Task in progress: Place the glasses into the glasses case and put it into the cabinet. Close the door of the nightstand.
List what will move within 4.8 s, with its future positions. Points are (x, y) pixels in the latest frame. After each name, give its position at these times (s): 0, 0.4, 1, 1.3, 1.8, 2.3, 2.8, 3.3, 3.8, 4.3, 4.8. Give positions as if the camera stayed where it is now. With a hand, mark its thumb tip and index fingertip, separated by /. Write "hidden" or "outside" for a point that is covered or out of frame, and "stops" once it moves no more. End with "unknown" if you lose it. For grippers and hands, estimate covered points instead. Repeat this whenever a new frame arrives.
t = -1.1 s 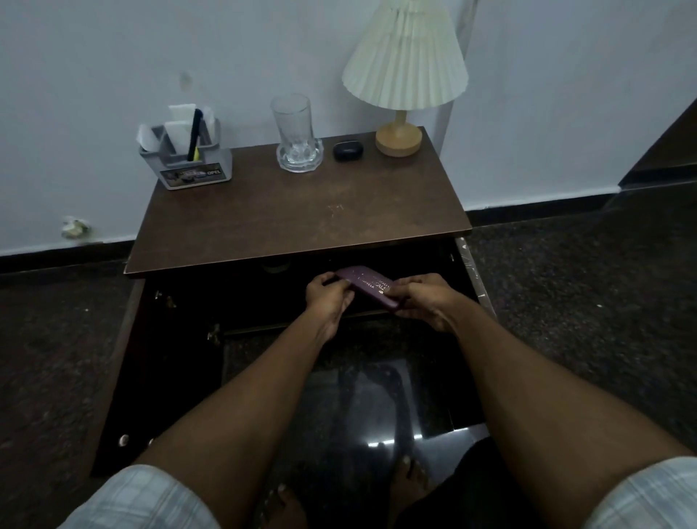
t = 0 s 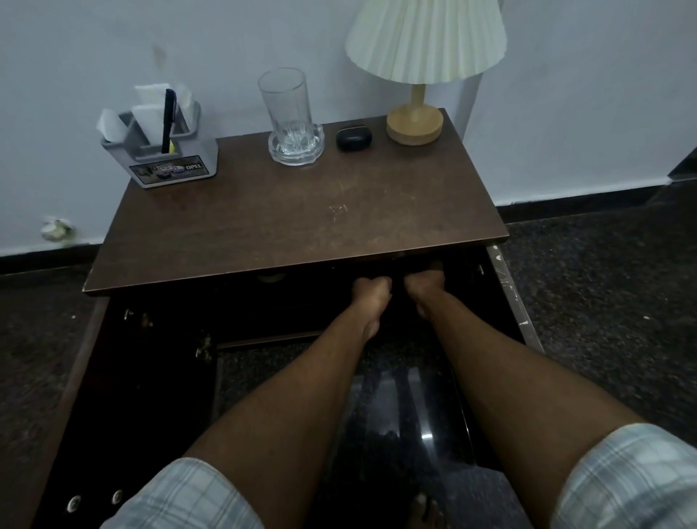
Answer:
dark brown cabinet door: (133, 409) (133, 409) (133, 409) (133, 409) (133, 409) (150, 425) (175, 402) (217, 371) (231, 330) (228, 316) (227, 317)
dark brown cabinet door: (499, 349) (499, 349) (499, 349) (499, 349) (497, 357) (479, 350) (449, 341) (416, 324) (407, 299) (412, 288) (408, 290)
left hand: (389, 289)/(392, 279) (365, 307)/(365, 288) (298, 368)/(302, 354) (204, 476)/(188, 431) outside/(60, 491) outside/(103, 487) (168, 480)/(164, 470) (233, 405)/(234, 414) (277, 324)/(280, 329) (281, 289)/(281, 299) (276, 291)/(279, 296)
right hand: (404, 274)/(413, 266) (399, 276)/(408, 274) (407, 355)/(416, 319) (460, 428)/(489, 367) (498, 476)/(534, 394) (515, 488)/(507, 425) (438, 443)/(461, 445) (379, 379)/(383, 407) (336, 312)/(340, 336) (331, 281)/(338, 307) (327, 283)/(333, 302)

